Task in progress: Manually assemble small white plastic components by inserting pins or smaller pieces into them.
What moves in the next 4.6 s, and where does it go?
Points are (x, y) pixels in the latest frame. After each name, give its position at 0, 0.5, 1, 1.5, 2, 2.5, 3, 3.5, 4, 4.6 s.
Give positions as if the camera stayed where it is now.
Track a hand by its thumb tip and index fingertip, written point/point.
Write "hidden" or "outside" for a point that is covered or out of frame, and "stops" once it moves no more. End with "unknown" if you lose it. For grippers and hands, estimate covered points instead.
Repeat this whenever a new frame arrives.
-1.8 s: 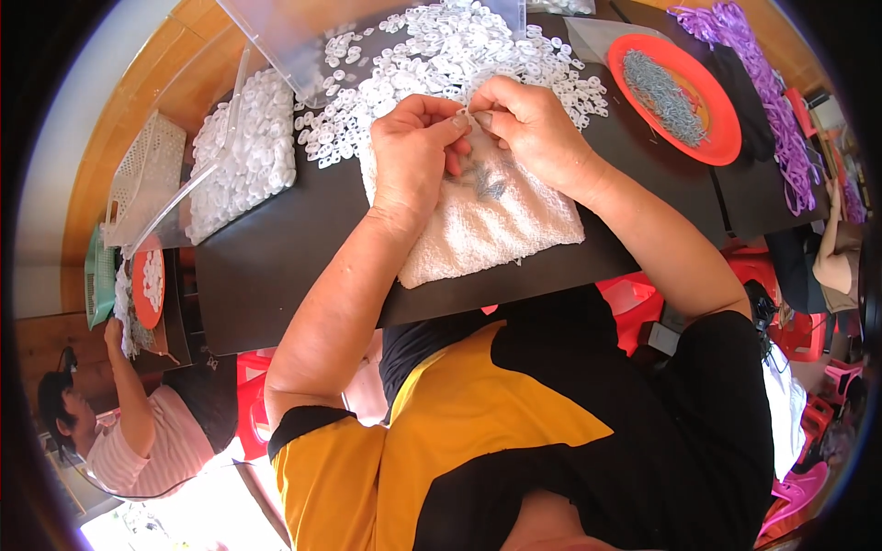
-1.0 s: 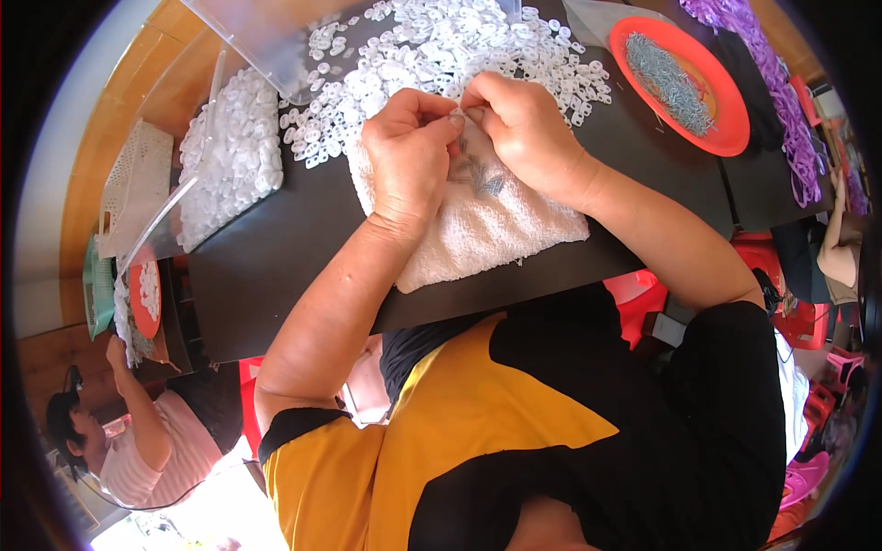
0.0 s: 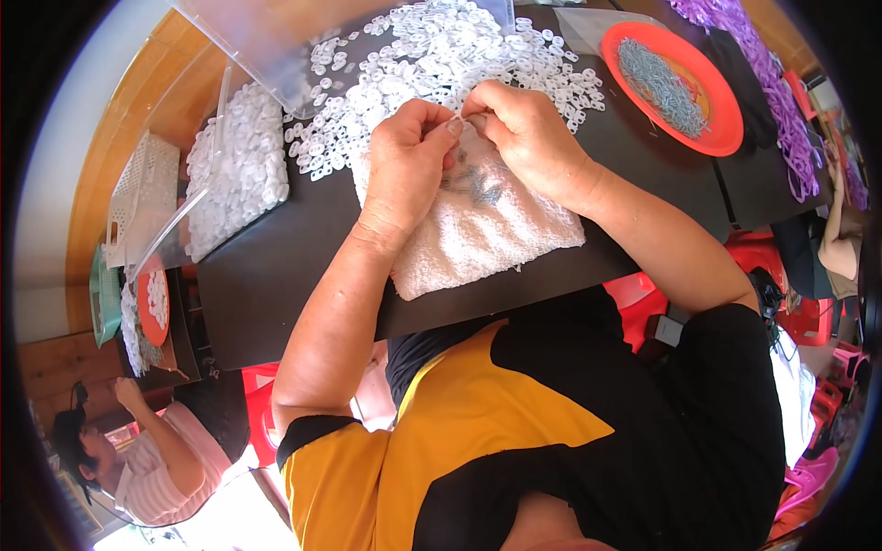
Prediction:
right hand: (485, 118)/(472, 111) (482, 123)/(471, 116) (486, 128)/(474, 119) (486, 128)/(478, 120) (478, 138)/(479, 129) (481, 143)/(479, 133) (482, 138)/(478, 126) (486, 147)/(482, 131) (493, 131)/(482, 121) (492, 119)/(492, 112)

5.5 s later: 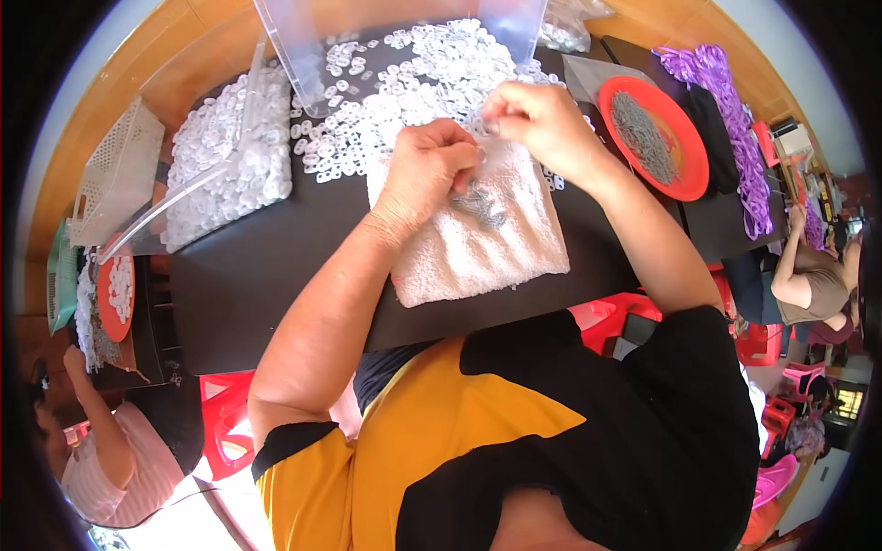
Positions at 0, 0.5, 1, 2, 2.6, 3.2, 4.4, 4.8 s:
white oval plastic piece with holes: hidden hidden hidden (492, 122) (482, 136) (492, 145) (491, 167) (490, 174)
left hand: (478, 158)/(475, 160) (475, 152)/(472, 158) (474, 150)/(473, 155) (466, 137)/(462, 138) (470, 141)/(466, 141) (503, 163)/(495, 131) (506, 185)/(494, 157) (505, 191)/(494, 162)
right hand: (491, 126)/(493, 118) (531, 139)/(528, 139) (514, 152)/(515, 148) (502, 125)/(498, 138) (488, 137)/(489, 146) (510, 138)/(506, 155) (499, 158)/(497, 181) (497, 163)/(495, 185)

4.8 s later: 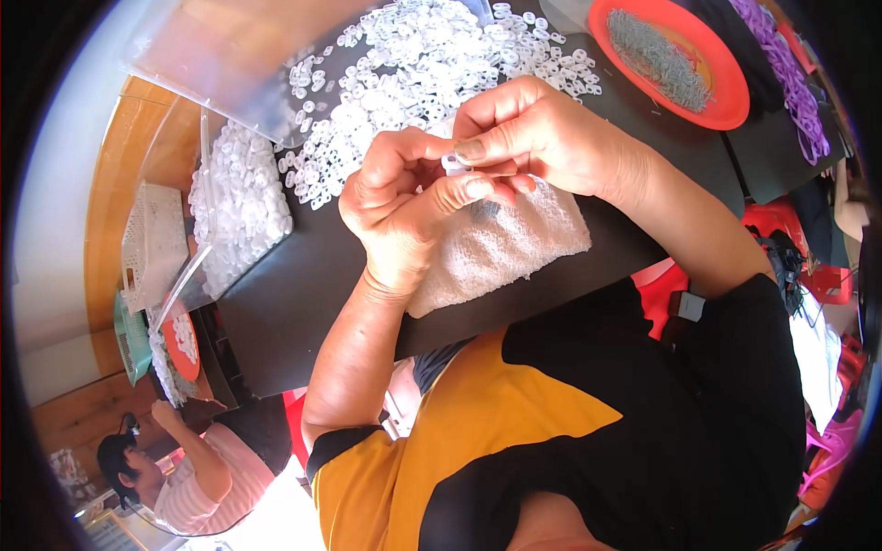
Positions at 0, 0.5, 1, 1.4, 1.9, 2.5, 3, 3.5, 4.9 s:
white oval plastic piece with holes: (453, 163) (452, 158) (450, 115) (444, 128) (468, 106) (447, 124) (453, 120) (478, 134) (451, 117)
left hand: (476, 177)/(451, 149) (475, 171)/(445, 150) (444, 131)/(447, 129) (439, 135)/(447, 139) (421, 128)/(431, 132) (438, 129)/(441, 132) (445, 125)/(450, 129) (434, 119)/(442, 125) (444, 128)/(446, 132)
right hand: (457, 148)/(467, 171) (453, 144)/(463, 165) (463, 106)/(467, 123) (457, 121)/(463, 128) (468, 104)/(476, 112) (472, 120)/(462, 113) (472, 122)/(467, 116) (475, 120)/(470, 115) (465, 115)/(461, 113)

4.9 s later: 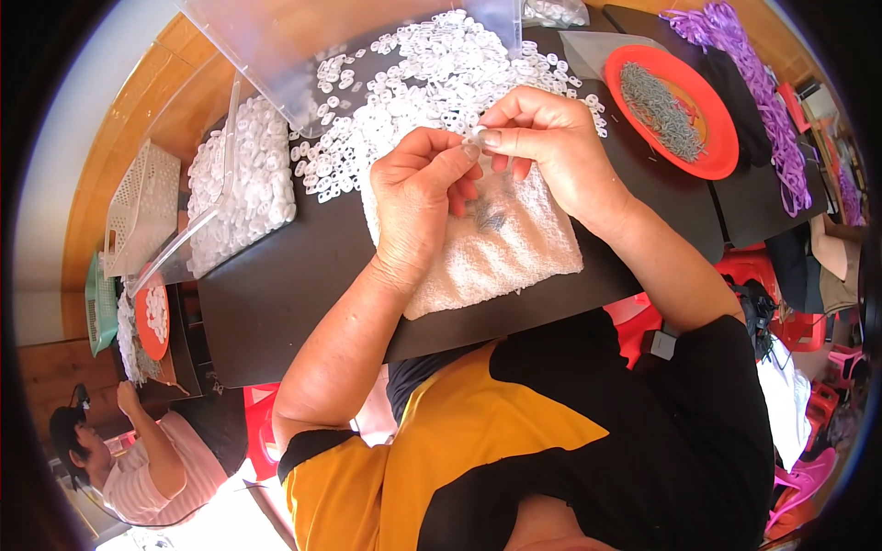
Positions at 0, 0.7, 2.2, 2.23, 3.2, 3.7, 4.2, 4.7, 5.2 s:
white oval plastic piece with holes: (475, 136) hidden (489, 163) stops
white oval plastic piece with holes: hidden hidden (497, 74) (499, 82) (498, 127) (518, 143) (506, 148) (504, 153) (488, 126)
right hand: (488, 137)/(484, 135) (501, 148)/(487, 134) (495, 72)/(495, 71) (500, 78)/(499, 80) (511, 130)/(508, 124) (524, 145)/(517, 139) (522, 140)/(516, 132) (514, 144)/(514, 141) (495, 126)/(497, 135)

